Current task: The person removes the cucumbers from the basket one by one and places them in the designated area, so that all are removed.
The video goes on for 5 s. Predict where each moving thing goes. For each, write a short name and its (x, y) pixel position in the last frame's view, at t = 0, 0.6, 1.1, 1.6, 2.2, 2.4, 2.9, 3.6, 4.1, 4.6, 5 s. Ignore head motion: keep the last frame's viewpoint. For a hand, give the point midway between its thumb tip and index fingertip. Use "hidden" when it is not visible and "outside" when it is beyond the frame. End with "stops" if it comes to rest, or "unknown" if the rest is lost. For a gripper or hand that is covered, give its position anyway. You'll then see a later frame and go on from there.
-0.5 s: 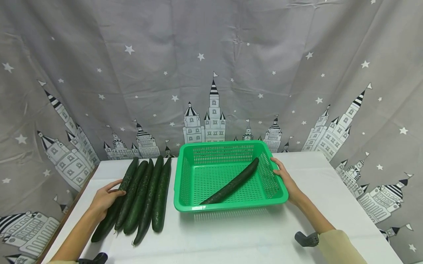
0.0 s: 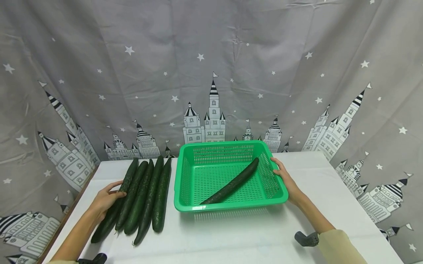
long dark green cucumber: (233, 186) (233, 186) (233, 186) (233, 186) (233, 186) (234, 184) (234, 184) (227, 170) (203, 157) (155, 164) (123, 183)
left hand: (117, 187) (115, 175) (154, 161) (207, 167) (233, 176) (233, 177) (231, 180) (226, 163) (202, 145) (151, 149) (120, 163)

